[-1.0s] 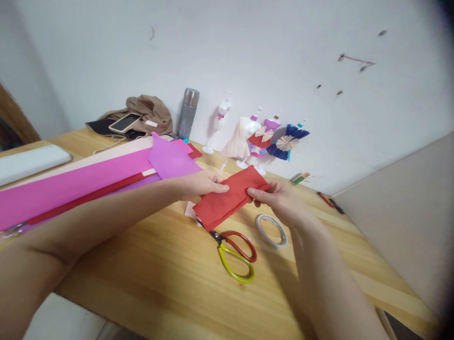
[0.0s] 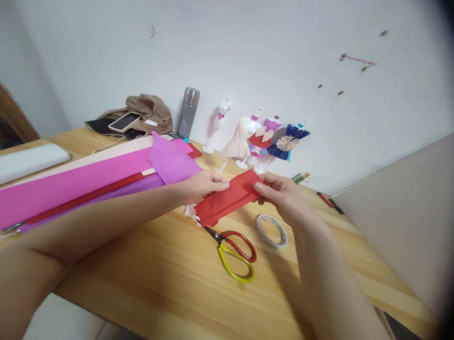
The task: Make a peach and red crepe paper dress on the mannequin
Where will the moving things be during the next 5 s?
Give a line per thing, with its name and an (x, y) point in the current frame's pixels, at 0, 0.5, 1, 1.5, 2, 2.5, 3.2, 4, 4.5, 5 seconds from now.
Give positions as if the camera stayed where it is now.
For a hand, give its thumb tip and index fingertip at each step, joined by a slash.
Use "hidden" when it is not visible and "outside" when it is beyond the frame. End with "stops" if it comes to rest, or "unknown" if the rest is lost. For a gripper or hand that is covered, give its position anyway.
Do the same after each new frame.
long red crepe paper strip: (228, 197) (230, 209) (229, 208) (232, 201) (226, 195) (224, 197) (228, 169) (208, 145) (210, 150) (213, 153)
scissors with red and yellow handles: (231, 249) (231, 249) (231, 249) (231, 249) (231, 249) (231, 249) (231, 249) (227, 247) (247, 243) (279, 212)
left hand: (235, 187)/(228, 193) (242, 190)/(234, 199) (239, 186)/(239, 198) (237, 196)/(236, 198) (234, 191)/(232, 192) (230, 161)/(225, 182) (235, 181)/(244, 176) (219, 155)/(221, 147) (219, 154)/(222, 154) (215, 150)/(226, 158)
right hand: (249, 185)/(248, 188) (245, 184)/(247, 182) (248, 186)/(249, 186) (267, 172)/(256, 179) (267, 180)/(252, 168) (247, 185)/(252, 188) (254, 171)/(257, 179) (240, 252)/(230, 243) (253, 252)/(249, 244) (257, 214)/(262, 202)

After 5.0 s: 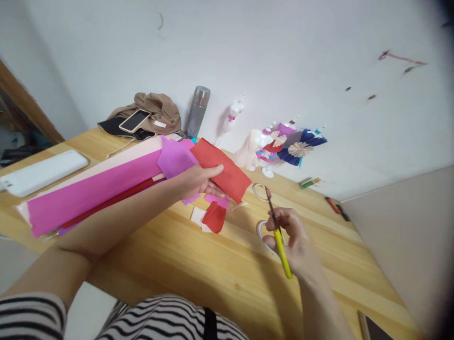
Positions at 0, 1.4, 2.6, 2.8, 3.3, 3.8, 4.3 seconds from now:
long red crepe paper strip: (221, 170) (223, 174) (223, 174) (223, 174) (224, 176) (225, 180) (225, 180)
scissors with red and yellow handles: (279, 235) (251, 234) (249, 233) (249, 233) (249, 234) (247, 233) (246, 232)
left hand: (223, 167)/(234, 175) (227, 172)/(233, 182) (224, 171)/(234, 180) (224, 170)/(234, 181) (229, 172)/(233, 187) (231, 175)/(234, 190) (232, 176)/(235, 192)
right hand: (258, 233)/(265, 220) (238, 234)/(239, 220) (238, 229)/(236, 219) (238, 229)/(238, 222) (237, 233)/(239, 225) (235, 232)/(238, 225) (233, 231)/(238, 228)

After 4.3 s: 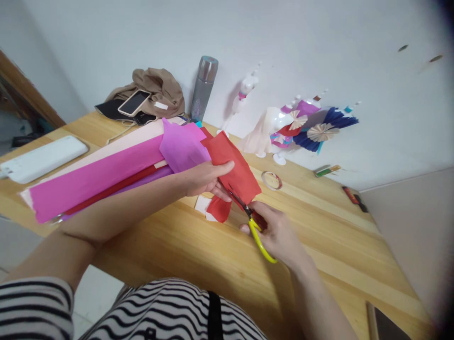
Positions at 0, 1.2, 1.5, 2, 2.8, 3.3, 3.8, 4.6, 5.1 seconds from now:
long red crepe paper strip: (232, 167) (224, 149) (231, 155) (251, 151) (264, 162) (262, 162) (255, 187) (243, 179) (242, 182)
scissors with red and yellow handles: (253, 223) (223, 232) stops
left hand: (241, 162)/(243, 180) (221, 140)/(237, 150) (227, 139)/(245, 151) (225, 129)/(244, 151) (239, 168)/(235, 165) (238, 172)/(235, 168) (237, 180)/(235, 164) (252, 184)/(245, 192) (237, 184)/(236, 190)
right hand: (239, 221)/(245, 218) (231, 238)/(216, 221) (235, 222)/(231, 205) (271, 173)/(272, 178) (304, 167)/(304, 177) (303, 164)/(306, 162) (303, 171)/(299, 165) (301, 168)/(276, 157) (258, 175)/(268, 156)

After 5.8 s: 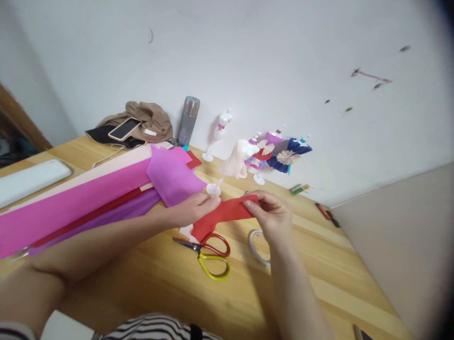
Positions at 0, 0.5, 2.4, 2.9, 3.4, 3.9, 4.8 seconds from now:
long red crepe paper strip: (226, 212) (227, 217) (261, 178) (258, 176) (258, 174) (253, 179) (248, 180)
left hand: (224, 199)/(221, 213) (225, 218)/(223, 220) (239, 181)/(241, 188) (239, 178)/(247, 181) (244, 184)/(239, 177) unknown

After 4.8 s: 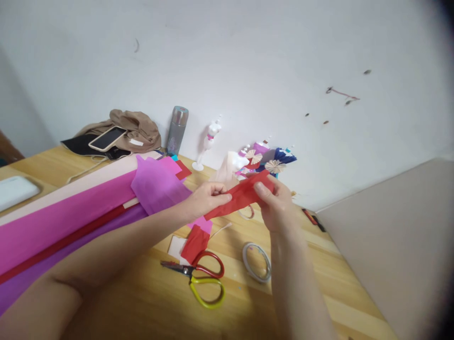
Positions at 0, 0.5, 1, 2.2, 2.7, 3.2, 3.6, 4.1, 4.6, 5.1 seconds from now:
long red crepe paper strip: (240, 195) (258, 201) (260, 198) (244, 175) (242, 175) (243, 171) (244, 169) (241, 172) stops
left hand: (236, 197)/(222, 202) (240, 229)/(242, 202) (225, 212)/(225, 212) (235, 163)/(237, 160) (238, 185)/(236, 165) unknown
right hand: (251, 182)/(248, 177) (268, 182)/(271, 187) (274, 183)/(274, 185) (252, 157)/(253, 158) (249, 156)/(250, 160) (249, 155)/(251, 161) (252, 152)/(254, 163) (245, 149)/(246, 159) (238, 153)/(239, 159) (242, 150)/(242, 158)

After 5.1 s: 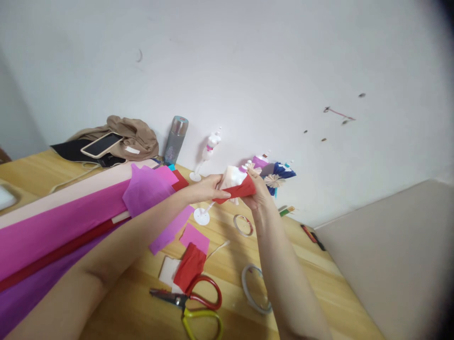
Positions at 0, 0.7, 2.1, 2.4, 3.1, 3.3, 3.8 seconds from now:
long red crepe paper strip: (240, 190) (247, 195) (249, 187) (249, 188) (253, 203) (250, 224) (245, 249)
left hand: (235, 198)/(235, 187) (232, 198)/(236, 186) (236, 196)/(235, 188) (237, 196)/(236, 190) (231, 203)/(236, 186) (222, 206)/(233, 188) (253, 215)/(272, 197)
right hand: (242, 165)/(242, 172) (262, 179)/(255, 179) (258, 181)/(260, 176) (260, 184)/(269, 165) (278, 193)/(275, 191) (277, 199)/(275, 198) (260, 222)/(258, 222)

